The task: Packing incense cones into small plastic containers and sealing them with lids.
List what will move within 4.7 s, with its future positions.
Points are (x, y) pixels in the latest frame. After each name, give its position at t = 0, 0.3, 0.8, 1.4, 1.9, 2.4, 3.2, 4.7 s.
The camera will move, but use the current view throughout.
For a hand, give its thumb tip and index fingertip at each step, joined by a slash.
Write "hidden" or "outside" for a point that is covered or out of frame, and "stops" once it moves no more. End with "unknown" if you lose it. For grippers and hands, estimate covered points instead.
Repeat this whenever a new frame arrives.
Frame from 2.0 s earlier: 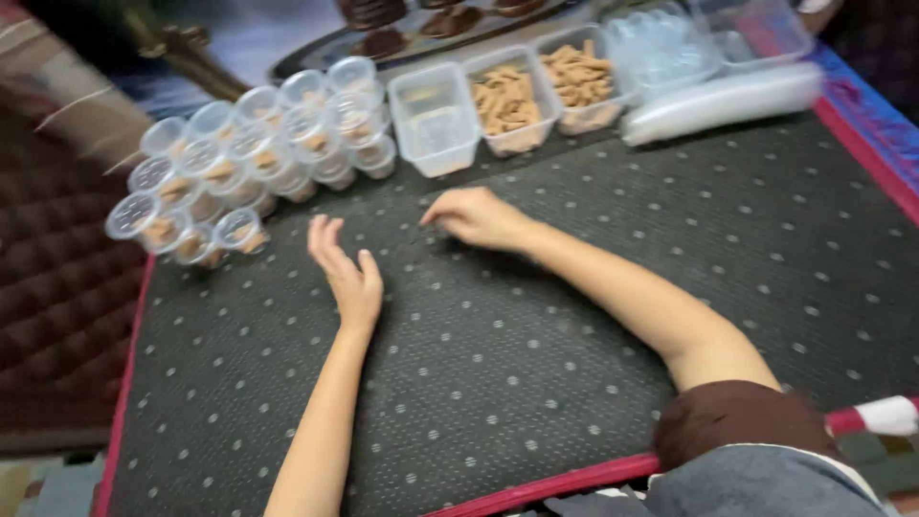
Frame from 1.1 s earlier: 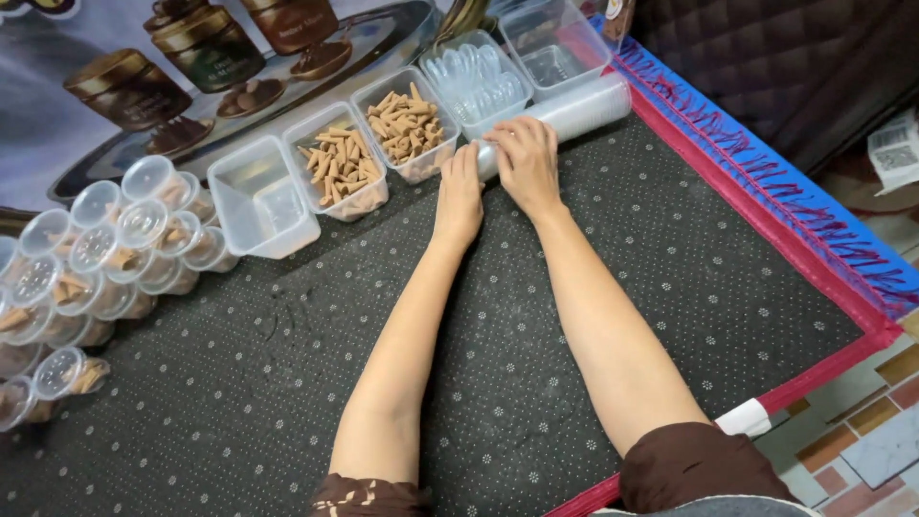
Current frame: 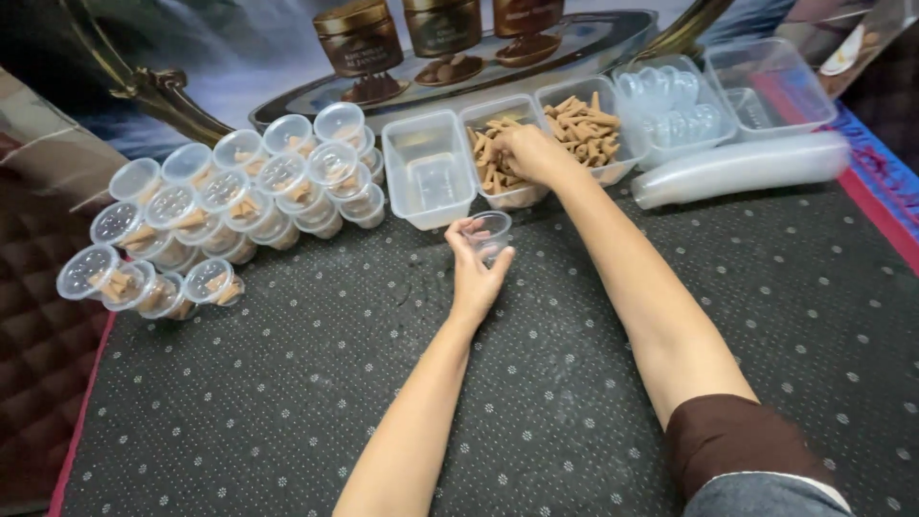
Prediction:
brown incense cone: hidden hidden hidden hidden hidden (487, 150) hidden (474, 230)
left hand: (512, 250)/(470, 222) (511, 248)/(468, 220) (512, 252)/(472, 215) (499, 243)/(462, 227) (498, 244)/(460, 213) (497, 241)/(456, 207) (503, 249)/(464, 214) (498, 246)/(460, 215)
right hand: (506, 155)/(496, 159) (504, 158)/(501, 152) (489, 240)/(488, 238) (503, 139)/(493, 146) (485, 170)/(492, 167) (491, 153)/(483, 147) (495, 234)/(492, 233) (482, 165)/(495, 182)

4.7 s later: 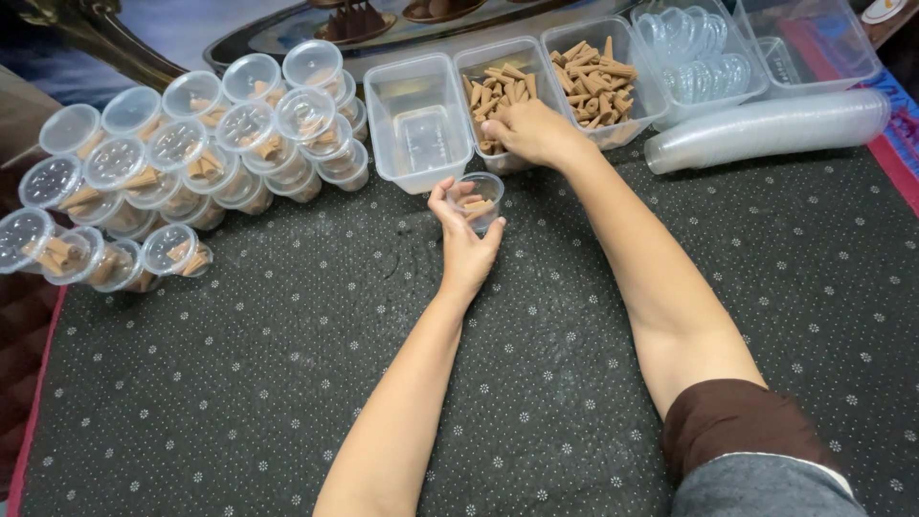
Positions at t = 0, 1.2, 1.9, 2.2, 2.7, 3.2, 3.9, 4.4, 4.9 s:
brown incense cone: hidden hidden hidden hidden (481, 144) (483, 169) (472, 199) hidden hidden
right hand: (482, 125)/(495, 145) (495, 209)/(495, 207) (482, 118)/(501, 137) (473, 132)/(481, 149) (480, 150)/(488, 150) (499, 165)/(486, 163) (491, 205)/(487, 206) (484, 202)/(483, 206) (719, 19)/(713, 17)

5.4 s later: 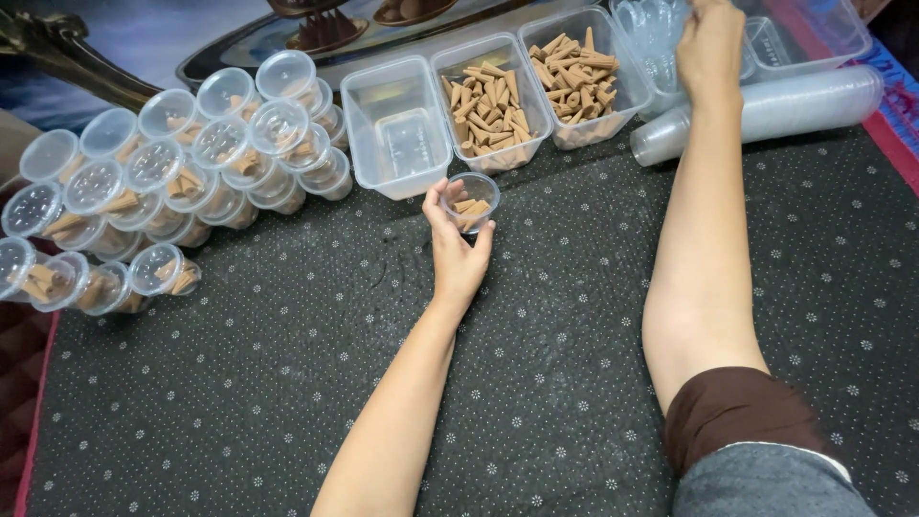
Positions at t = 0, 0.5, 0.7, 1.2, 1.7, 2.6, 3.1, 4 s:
small clear plastic cup: (470, 203) (469, 213) (465, 234) (417, 331) (413, 327) (413, 306) (423, 316) (434, 327)
round clear plastic lid: hidden hidden (464, 165) (413, 322) (415, 312) (415, 299) (424, 309) (434, 322)
left hand: (487, 220)/(447, 181) (495, 230)/(437, 186) (487, 252)/(419, 213) (447, 330)/(367, 287) (439, 324)/(407, 286) (431, 323)/(395, 293) (437, 328)/(403, 296) (448, 337)/(422, 302)

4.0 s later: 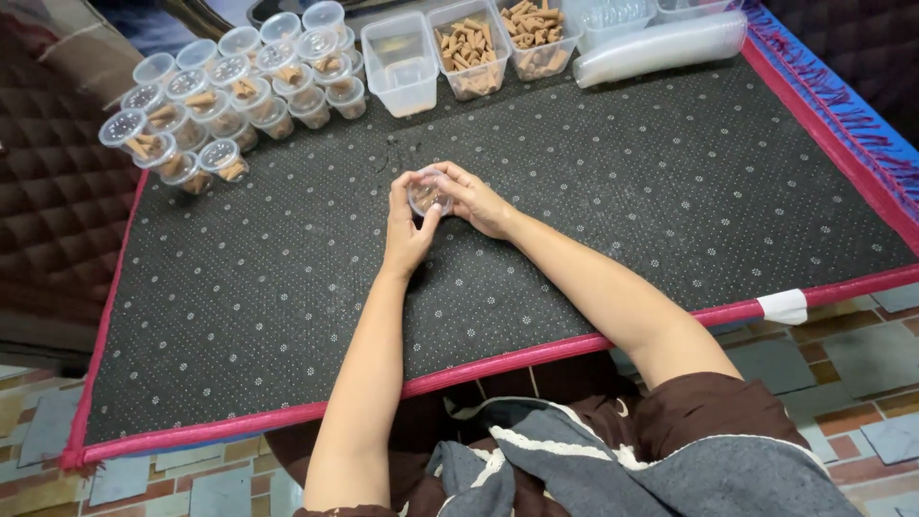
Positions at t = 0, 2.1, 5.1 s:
right hand: (431, 176)/(418, 168) (438, 165)/(423, 171) (418, 181)/(403, 186)

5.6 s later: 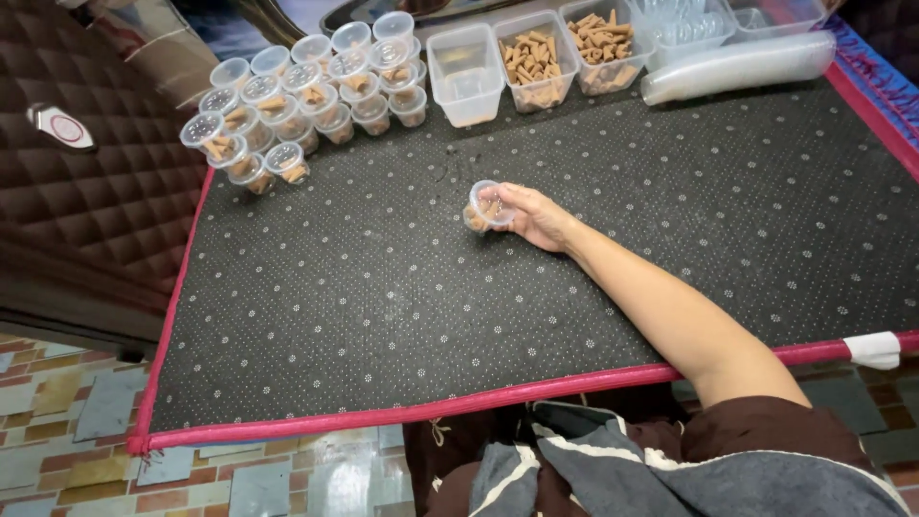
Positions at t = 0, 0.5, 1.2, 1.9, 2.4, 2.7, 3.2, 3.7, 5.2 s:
small clear plastic cup: (487, 208) (472, 195) (399, 189) (396, 186) (397, 187) (396, 182) (399, 192) (399, 199) (414, 199)
round clear plastic lid: (492, 203) (478, 191) (397, 185) (396, 182) (397, 184) (395, 178) (399, 190) (399, 197) (414, 196)
right hand: (497, 188)/(478, 193) (482, 178)/(473, 180) (410, 171)/(408, 166) (412, 170)/(405, 154) (411, 170)/(401, 154) (417, 168)/(404, 155) (410, 173)/(398, 160) (409, 175)/(396, 165) (417, 170)/(410, 169)

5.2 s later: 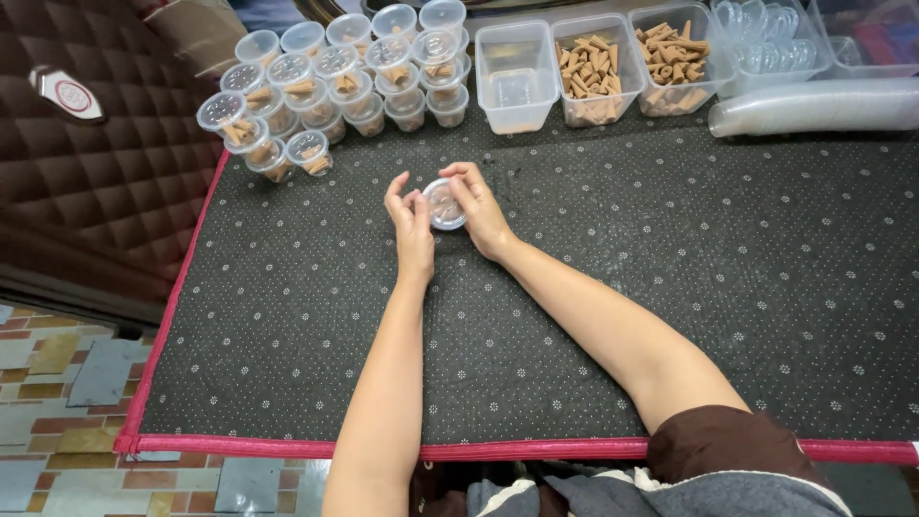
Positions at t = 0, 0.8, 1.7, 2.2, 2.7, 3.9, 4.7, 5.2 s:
left hand: (423, 197)/(413, 183) (419, 194)/(427, 181) (421, 194)/(436, 185) (423, 194)/(435, 185) (421, 198)/(430, 180) (437, 200)/(423, 183) (419, 195)/(433, 185) (421, 195)/(433, 188)

